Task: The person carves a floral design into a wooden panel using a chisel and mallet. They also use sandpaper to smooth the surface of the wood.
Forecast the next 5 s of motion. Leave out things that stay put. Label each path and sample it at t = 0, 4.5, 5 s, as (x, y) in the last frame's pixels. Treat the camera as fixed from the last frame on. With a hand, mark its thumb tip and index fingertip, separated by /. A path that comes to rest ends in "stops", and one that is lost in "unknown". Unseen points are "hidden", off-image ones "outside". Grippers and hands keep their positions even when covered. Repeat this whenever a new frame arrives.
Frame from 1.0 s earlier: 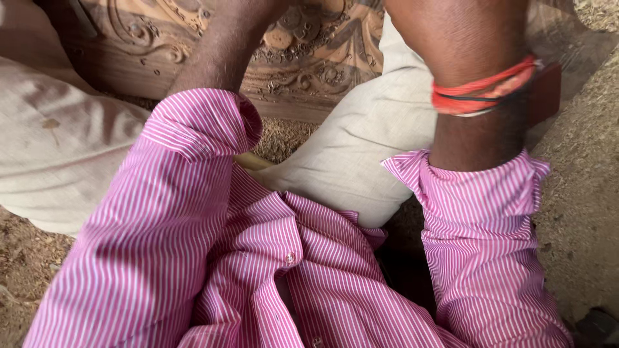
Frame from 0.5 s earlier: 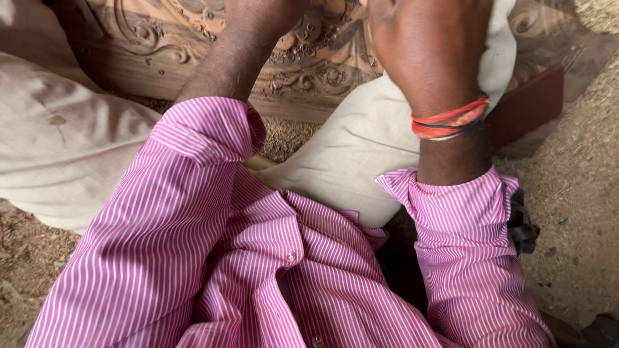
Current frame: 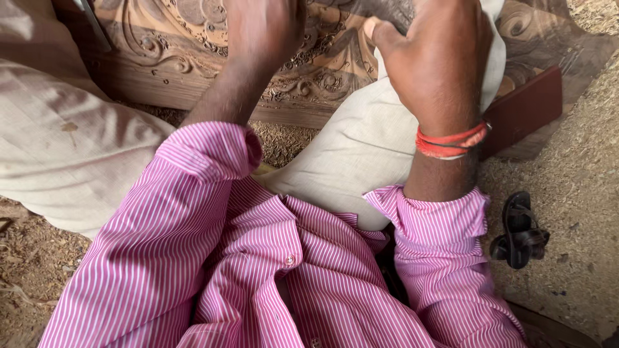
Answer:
dark wooden block mallet: (395, 12) hidden (498, 23)

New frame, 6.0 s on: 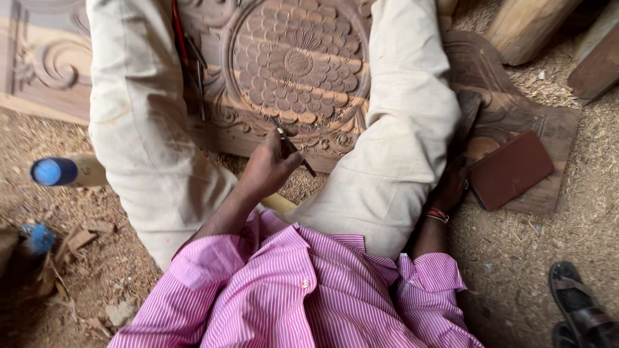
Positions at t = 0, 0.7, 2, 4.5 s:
thin metal carving chisel: (294, 150) (307, 28) (306, 62) hidden
dark wooden block mallet: (463, 121) (468, 113) (518, 74) hidden
left hand: (301, 155)/(291, 133) (292, 14)/(287, 10) (315, 58)/(309, 58) (328, 54)/(320, 66)
right hand: (443, 175)/(461, 155) (460, 164)/(477, 147) (494, 74)/(553, 45) unknown

